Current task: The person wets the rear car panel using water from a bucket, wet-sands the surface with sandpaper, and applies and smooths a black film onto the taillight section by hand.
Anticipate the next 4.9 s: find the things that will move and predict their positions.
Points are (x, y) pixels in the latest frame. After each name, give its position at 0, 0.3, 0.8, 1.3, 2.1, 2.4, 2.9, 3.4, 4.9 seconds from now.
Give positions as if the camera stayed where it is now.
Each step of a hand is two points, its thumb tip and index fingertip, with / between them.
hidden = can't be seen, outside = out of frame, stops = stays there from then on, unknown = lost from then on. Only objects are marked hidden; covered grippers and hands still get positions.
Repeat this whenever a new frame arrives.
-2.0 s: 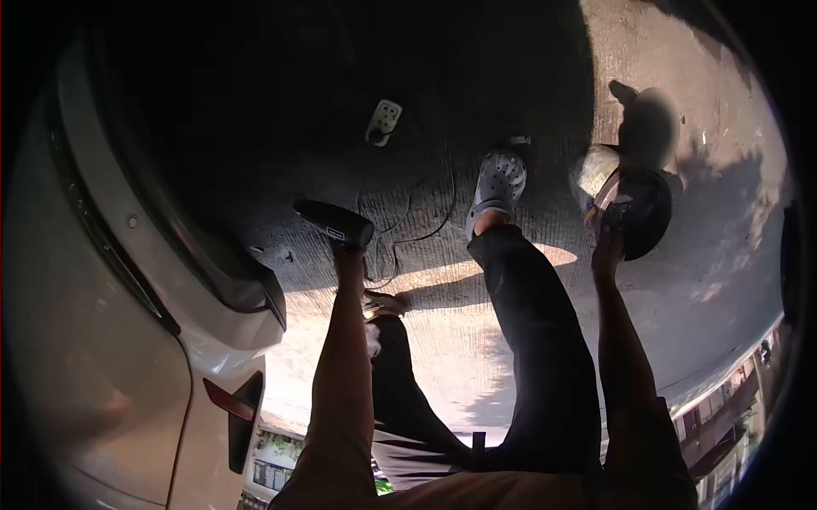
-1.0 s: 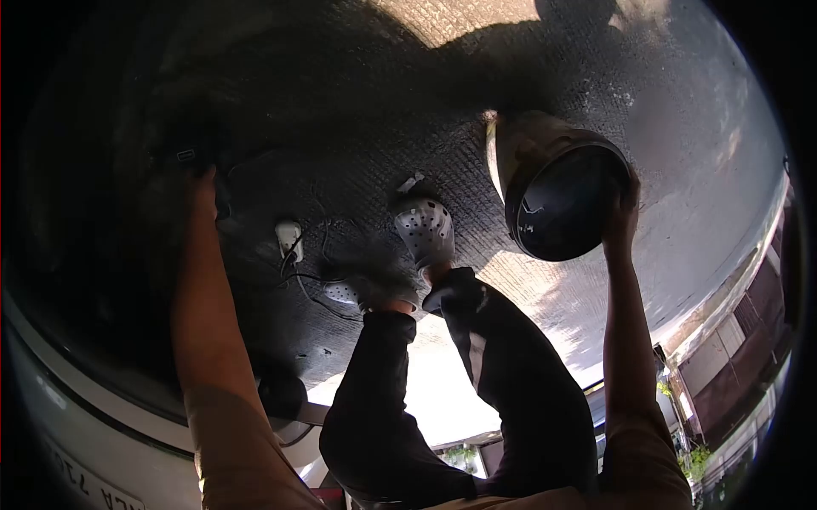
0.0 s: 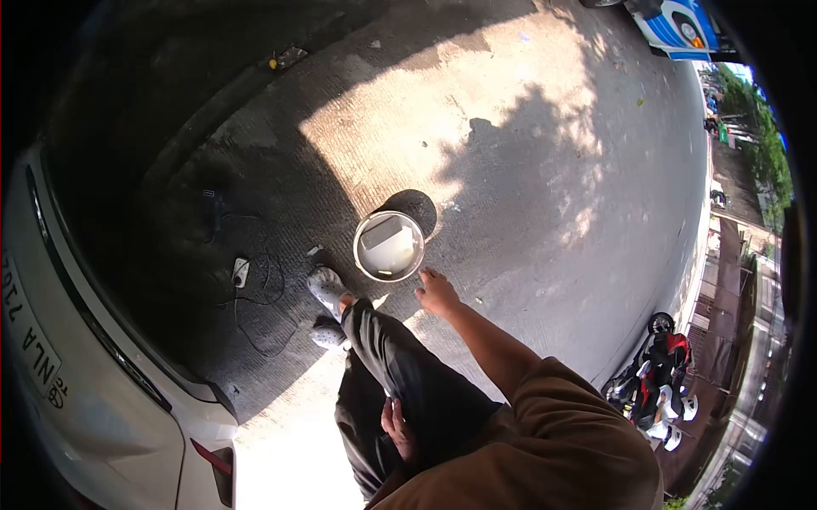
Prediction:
yellow-green cloth: hidden hidden hidden hidden (410, 257) (400, 263) (386, 256) (381, 259) (379, 258)
left hand: (407, 415)/(397, 400) (392, 360)/(372, 345) (373, 262)/(356, 258) (396, 253)/(384, 240) (398, 255)/(405, 238) (403, 263)/(397, 254) (386, 263)/(379, 258) stops
right hand: (420, 290)/(424, 273) (393, 269)/(394, 265) (392, 254)/(389, 252) (403, 249)/(401, 247) (419, 254)/(413, 256) (408, 243)/(401, 240) (390, 252)/(382, 243) (383, 245)/(369, 239) (383, 236)/(381, 226)

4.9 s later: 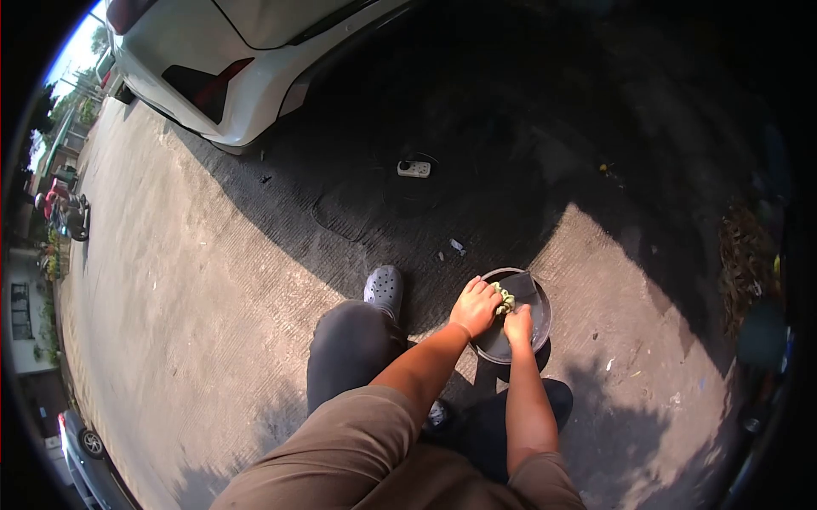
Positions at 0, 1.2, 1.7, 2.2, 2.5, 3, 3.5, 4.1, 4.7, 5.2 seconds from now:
yellow-green cloth: (504, 301) (501, 301) (502, 311) (525, 341) (526, 335) (530, 338) (519, 339) (510, 329) (505, 337) (461, 330)
dark rectangular sanding block: (517, 286) (517, 286) (517, 286) (517, 286) (517, 286) (517, 286) (517, 286) (517, 286) (517, 286) (497, 299)
left hand: (494, 307)/(499, 299) (492, 313)/(500, 297) (499, 317)/(499, 302) (532, 336)/(526, 320) (546, 354)/(531, 337) (544, 359)/(532, 336) (529, 348)/(522, 335) (521, 341)/(508, 332) (512, 329)/(507, 328) (481, 325)/(447, 309)
right hand: (511, 312)/(519, 309) (547, 345)/(545, 329) (541, 332)/(546, 326) (535, 324)/(519, 320) (539, 327)/(521, 319) (543, 327)/(521, 316) (532, 325)/(519, 319) (535, 327)/(543, 326) (529, 324)/(538, 322) (532, 324)/(538, 322)

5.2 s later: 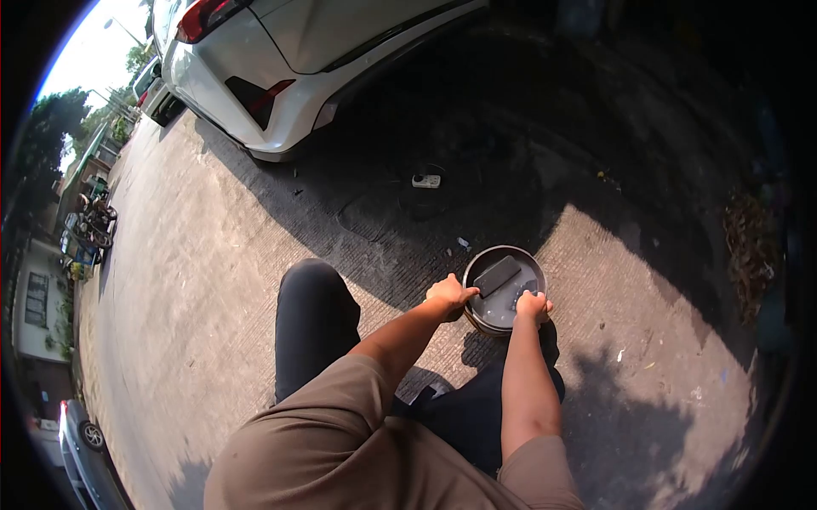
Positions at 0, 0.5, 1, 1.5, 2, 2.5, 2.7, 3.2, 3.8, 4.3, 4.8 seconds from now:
round plastic bucket: (504, 289) (501, 291) (391, 282) (316, 235) (281, 230) stops
yellow-green cloth: (463, 300) (430, 299) (340, 277) (271, 258) (270, 245) (269, 233) stops
black sandpaper sheet: (526, 292) (520, 299) (409, 286) (330, 245) (289, 221) (288, 213) stops
dark rectangular sanding block: (495, 275) (499, 279) (401, 273) (331, 238) (287, 235) (280, 224) hidden hidden hidden hidden hidden
left hand: (479, 291)/(449, 282) (458, 289)/(454, 279) (341, 275)/(342, 271) (275, 233)/(278, 231) (255, 241)/(252, 240) (262, 211)/(262, 210) (234, 144)/(225, 135) (215, 69)/(195, 62) (249, 111)/(229, 98) (213, 83)/(212, 63) (219, 97)/(220, 77)
right hand: (529, 294)/(535, 295) (520, 297)/(530, 300) (411, 278)/(417, 279) (329, 234)/(342, 233) (288, 217)/(299, 213) stops

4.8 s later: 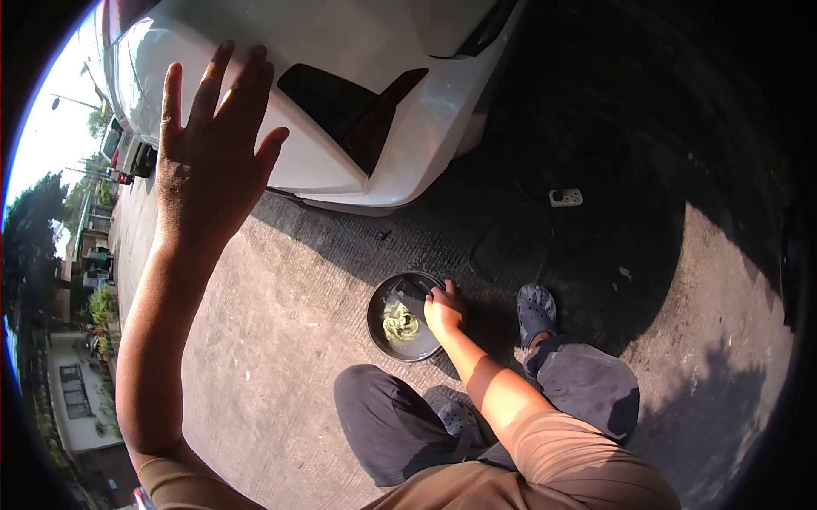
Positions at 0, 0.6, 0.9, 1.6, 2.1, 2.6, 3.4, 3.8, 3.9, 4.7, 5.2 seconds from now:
black sandpaper sheet: (412, 292) (412, 292) (413, 292) (412, 292) (413, 292) (412, 293) (408, 290) (393, 301) (399, 299) (414, 309) (403, 324)
left hand: (278, 129)/(266, 64) (256, 109)/(244, 42) (300, 149)/(288, 78) (301, 117)/(264, 42) (290, 122)/(255, 44) (258, 97)/(223, 16) (376, 278)/(348, 260) (392, 307)/(388, 291) (412, 321)/(413, 305) (392, 292)/(397, 287) (384, 306)/(390, 303)
right hand: (427, 297)/(432, 293) (427, 298)/(433, 292) (426, 298)/(432, 293) (427, 297)/(432, 293) (428, 297)/(433, 292) (427, 296)/(432, 292) (407, 278)/(411, 270) (389, 291)/(397, 290) (398, 293)/(398, 307) (398, 305)/(397, 310) (402, 343)/(408, 319)

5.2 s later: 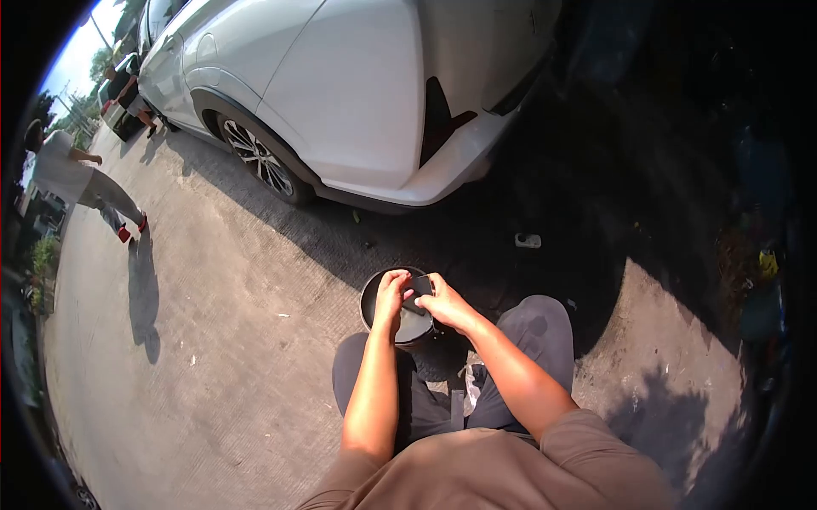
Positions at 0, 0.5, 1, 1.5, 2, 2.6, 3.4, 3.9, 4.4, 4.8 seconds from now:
black sandpaper sheet: (417, 289) (399, 289) (404, 305) (453, 89) (436, 69) (418, 89) (441, 148) (446, 250) (436, 259) (441, 258)
left hand: (402, 274)/(407, 272) (390, 267)/(366, 253) (405, 145)/(354, 116) (415, 148)/(366, 111) (417, 148)/(365, 110) (410, 144)/(362, 112) (407, 132)/(365, 102) (426, 38)/(388, 6) (424, 51)/(383, 16) (428, 87)/(394, 44)
right hand: (419, 301)/(421, 286) (400, 304)/(394, 293) (415, 309)/(402, 305) (445, 99)/(451, 67) (431, 83)/(434, 52) (438, 102)/(424, 47) (450, 167)/(443, 117) (453, 261)/(445, 241) (451, 266)/(436, 247) (454, 267)/(439, 248)

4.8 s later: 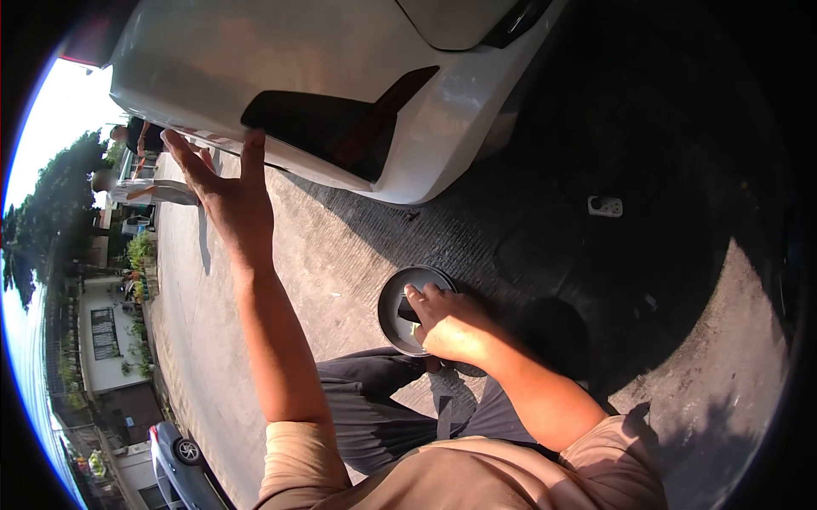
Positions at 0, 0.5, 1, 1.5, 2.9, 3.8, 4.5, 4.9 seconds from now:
black sandpaper sheet: (410, 309) (361, 348) (370, 346) (375, 342) (376, 336) stops
left hand: (250, 128)/(160, 127) (236, 82)/(133, 95) (279, 104)/(173, 110) (295, 125)/(202, 115) (257, 103)/(163, 91) (285, 113)/(184, 111) (282, 119)/(186, 112) (225, 81)/(134, 80)
right hand: (423, 325)/(414, 288) (382, 360)/(371, 326) (391, 362)/(380, 326) (396, 355)/(387, 329) (399, 346)/(393, 325) stops

